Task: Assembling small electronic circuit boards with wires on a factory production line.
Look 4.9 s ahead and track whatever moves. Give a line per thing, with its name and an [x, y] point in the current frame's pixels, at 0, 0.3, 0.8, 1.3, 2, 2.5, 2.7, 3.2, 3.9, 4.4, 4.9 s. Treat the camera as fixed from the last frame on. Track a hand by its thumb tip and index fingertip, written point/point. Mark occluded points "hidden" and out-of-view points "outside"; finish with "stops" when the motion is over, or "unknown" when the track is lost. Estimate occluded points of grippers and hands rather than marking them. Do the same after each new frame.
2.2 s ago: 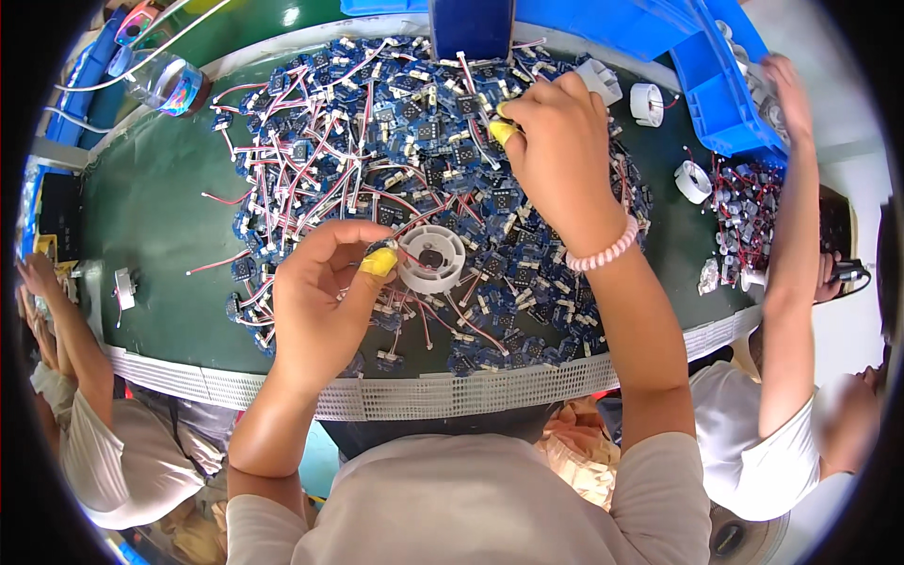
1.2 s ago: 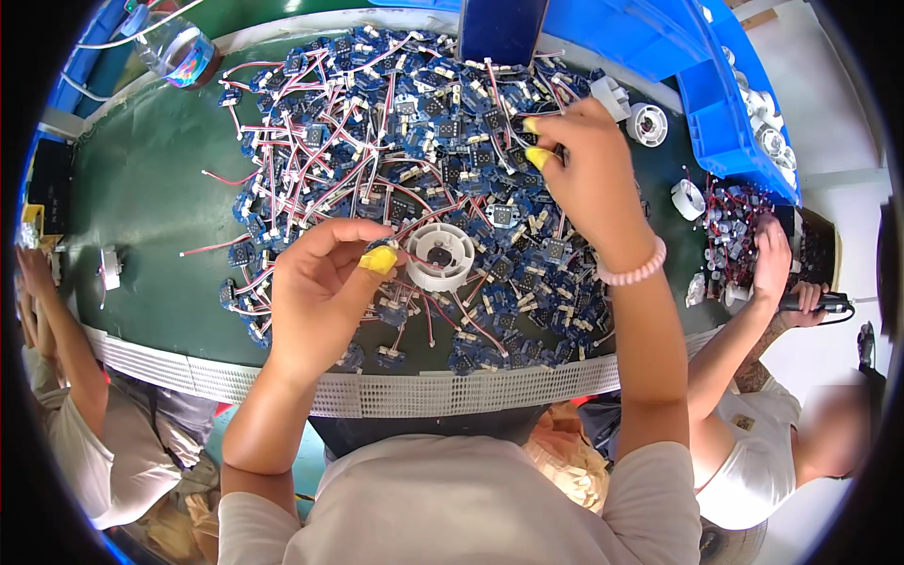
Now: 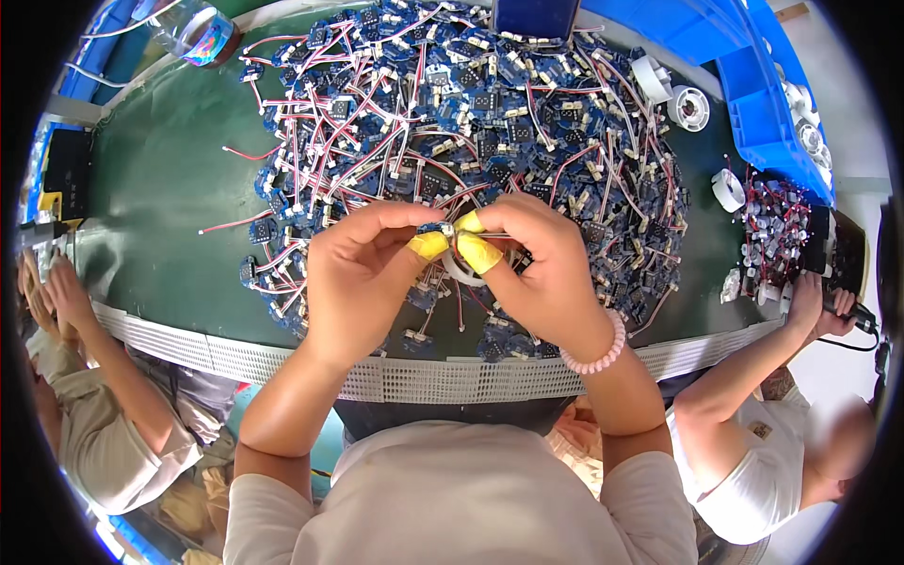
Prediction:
white round plastic motor housing: [466, 268] [462, 287] [472, 308] [317, 198] [155, 215] stops
small blue circuit board: [435, 229] [441, 243] [446, 266] [208, 218] [164, 258] stops
red and white connector wire: [487, 234] [418, 227] [314, 218] [230, 214] [142, 222] stops
white round plastic motor housing: [688, 107] [688, 107] [688, 107] [688, 107] [645, 177] [537, 267] [523, 252] [512, 243] [544, 359] [446, 195] [443, 191]
small blue circuit board: hidden hidden hidden hidden hidden [472, 248] [452, 256] [460, 272] [434, 253] [416, 240] [419, 241]
left hand: [429, 247]/[437, 213] [423, 257]/[430, 230] [421, 274]/[431, 249] [209, 230]/[199, 204] [454, 196]/[464, 170] [452, 276]/[457, 259] [448, 280]/[445, 251] [448, 282]/[460, 263] [462, 376]/[469, 341] [406, 251]/[403, 214] [402, 255]/[409, 227]
right hand: [468, 249]/[470, 235] [468, 256]/[468, 238] [462, 284]/[467, 271] [673, 112]/[697, 92] [702, 184]/[700, 147] [543, 260]/[543, 230] [500, 275]/[502, 253] [492, 290]/[491, 266] [416, 410]/[395, 360] [480, 290]/[487, 235] [456, 251]/[458, 220]

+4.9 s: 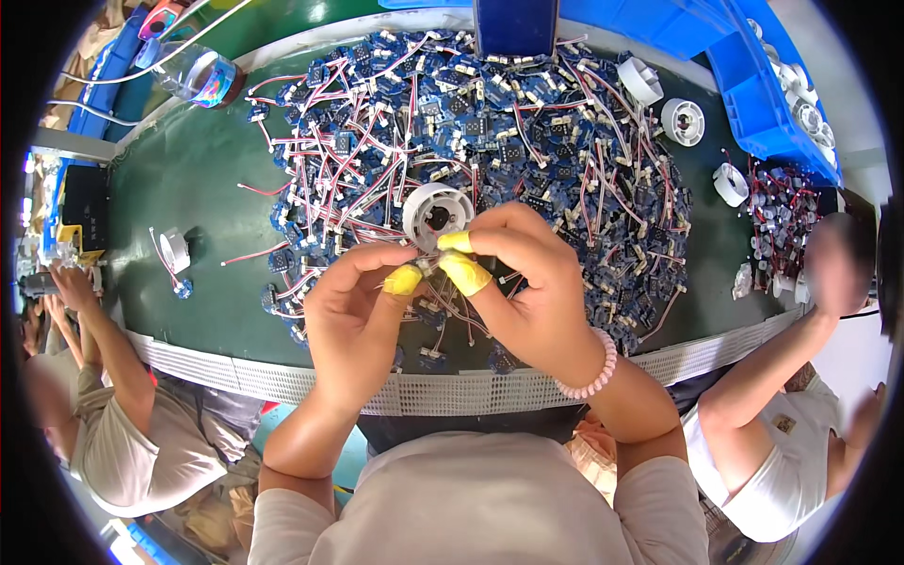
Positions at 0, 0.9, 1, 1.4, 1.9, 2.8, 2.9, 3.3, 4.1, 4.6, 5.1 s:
white round plastic motor housing: [438, 218] [592, 185] [610, 182] [735, 273] [747, 275] stops
small blue circuit board: [422, 264] [299, 199] [325, 199] [278, 195] [287, 200] [305, 206] [310, 206] [322, 206] [442, 249] [467, 262] [468, 273]
white round plastic motor housing: [730, 184] [730, 184] [730, 184] [730, 184] [730, 184] [715, 205] [713, 208] [694, 197] hidden hidden [499, 273]
left hand: [408, 278]/[412, 252] [289, 205]/[288, 183] [317, 205]/[313, 182] [262, 206]/[262, 175] [273, 213]/[271, 182] [299, 218]/[294, 185] [301, 221]/[296, 185] [311, 217]/[311, 182] [425, 265]/[439, 236] [451, 274]/[472, 249] [467, 291]/[481, 255]
right hand: [457, 271]/[455, 242] [554, 174]/[566, 155] [620, 157]/[622, 143] [753, 267]/[755, 260] [719, 237]/[733, 228] [721, 196]/[716, 173] [718, 212]/[719, 181] [715, 189]/[712, 179] [499, 262]/[494, 238] [494, 275]/[491, 254] [506, 279]/[508, 263]

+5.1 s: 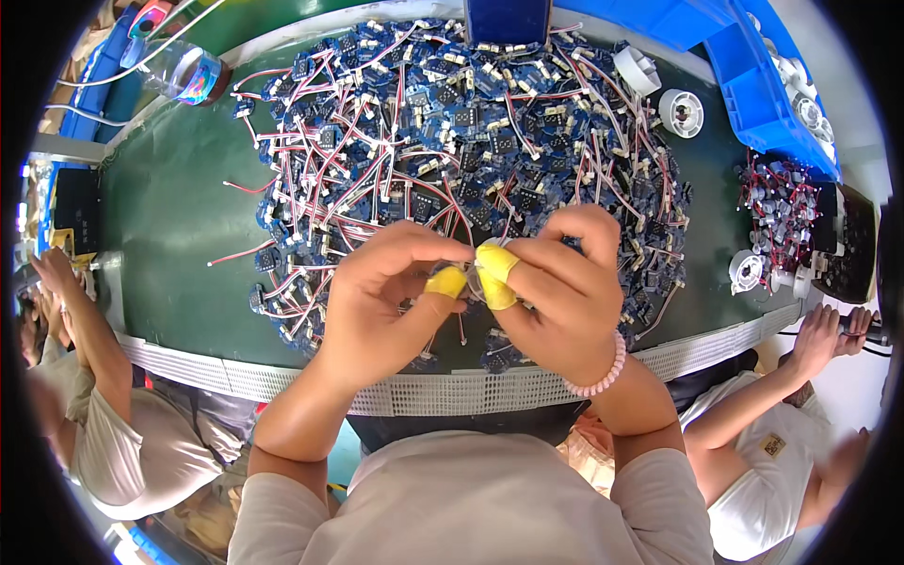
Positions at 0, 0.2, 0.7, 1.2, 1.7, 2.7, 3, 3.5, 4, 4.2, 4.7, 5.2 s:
small blue circuit board: [455, 268] [454, 270] [447, 257] [453, 260] [232, 239] hidden hidden hidden hidden hidden hidden hidden
white round plastic motor housing: [487, 268] [479, 243] [481, 263] [480, 244] [351, 243] hidden hidden hidden hidden hidden hidden hidden
white round plastic motor housing: [681, 113] [681, 113] [681, 113] [681, 113] [681, 113] [545, 206] [578, 226] [525, 257] [520, 276] [520, 279] [334, 235] [226, 211]
small blue circuit board with wire: hidden hidden hidden hidden hidden hidden hidden [425, 301] [450, 259] [449, 263] [452, 261] [158, 249]
left hand: [454, 287]/[467, 250] [450, 286]/[459, 256] [440, 270]/[451, 230] [431, 261]/[453, 247] [221, 256]/[212, 230] [377, 220]/[375, 192] [366, 311]/[373, 287] [409, 301]/[411, 288] [429, 271]/[446, 238] [433, 274]/[448, 248] [422, 276]/[446, 254] [154, 271]/[144, 248]
right hand: [495, 275]/[496, 258] [486, 279]/[490, 266] [496, 258]/[498, 235] [474, 274]/[483, 257] [662, 121]/[688, 98] [565, 231]/[576, 208] [585, 217]/[603, 203] [516, 262]/[520, 237] [485, 271]/[481, 252] [481, 274]/[481, 258] [477, 279]/[479, 265] [700, 118]/[719, 117]

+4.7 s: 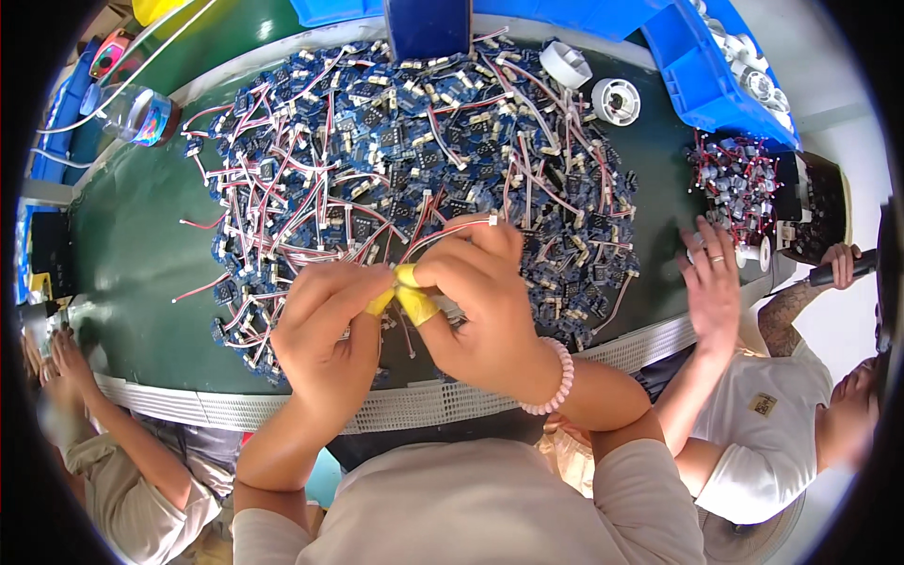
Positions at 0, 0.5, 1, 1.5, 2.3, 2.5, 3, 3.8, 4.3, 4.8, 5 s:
white round plastic motor housing: [277, 266] [184, 249] [98, 314] [98, 314] [98, 314] [98, 314] [98, 314] hidden hidden hidden hidden
small blue circuit board with wire: [391, 280] [127, 290] hidden hidden hidden hidden hidden hidden hidden hidden hidden
white round plastic motor housing: [616, 100] [616, 100] [622, 99] [394, 301] [404, 277] [403, 277] [416, 280] [205, 270] [140, 266] [96, 297] [96, 297]
small blue circuit board with wire: hidden hidden [267, 333] [338, 317] [355, 305] [353, 309] [350, 293] [362, 303] [119, 284] [99, 325] [99, 325]
white round plastic motor housing: [565, 64] [565, 64] [565, 64] [565, 64] [565, 64] [565, 64] [565, 64] [565, 64] [575, 46] [408, 298] [406, 302]
left hand: [365, 297]/[383, 274] [125, 312]/[115, 290] [282, 341]/[271, 314] [346, 328]/[348, 305] [372, 320]/[379, 282] [372, 323]/[373, 292] [362, 304]/[370, 268] [355, 313]/[357, 291] [127, 289]/[119, 273] [246, 312]/[237, 281] [250, 308]/[236, 293]
right hand: [416, 294]/[414, 281] [638, 107]/[659, 103] [659, 103]/[656, 89] [417, 278]/[401, 254] [400, 309]/[403, 288] [401, 308]/[389, 290] [406, 303]/[405, 282] [388, 331]/[390, 318] [555, 52]/[579, 19] [422, 332]/[416, 288] [428, 308]/[415, 274]

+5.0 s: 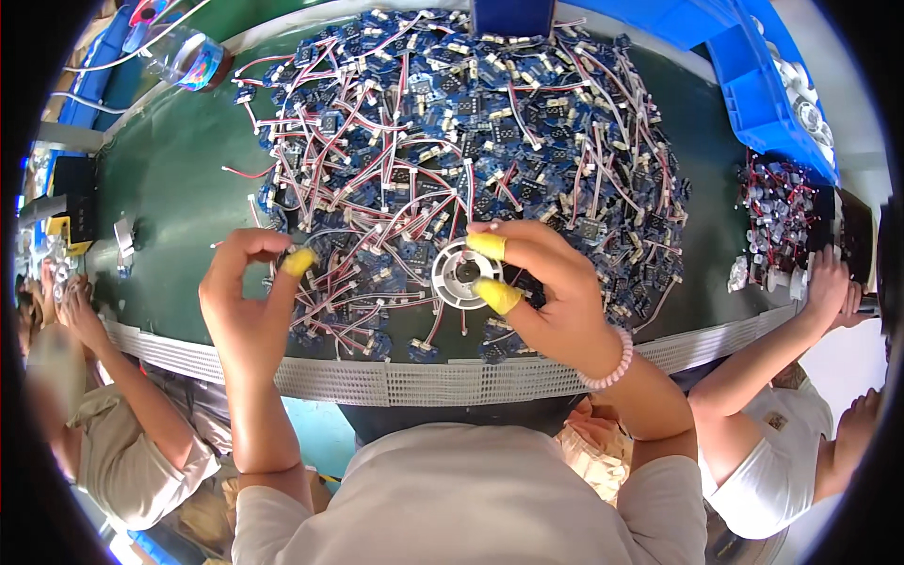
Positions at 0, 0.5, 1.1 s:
small blue circuit board: [291, 254] [393, 261] [423, 263]
left hand: [294, 263]/[281, 246] [397, 270]/[398, 240] [421, 279]/[421, 250]
right hand: [487, 284]/[482, 247] [502, 239]/[514, 199] [490, 265]/[490, 214]

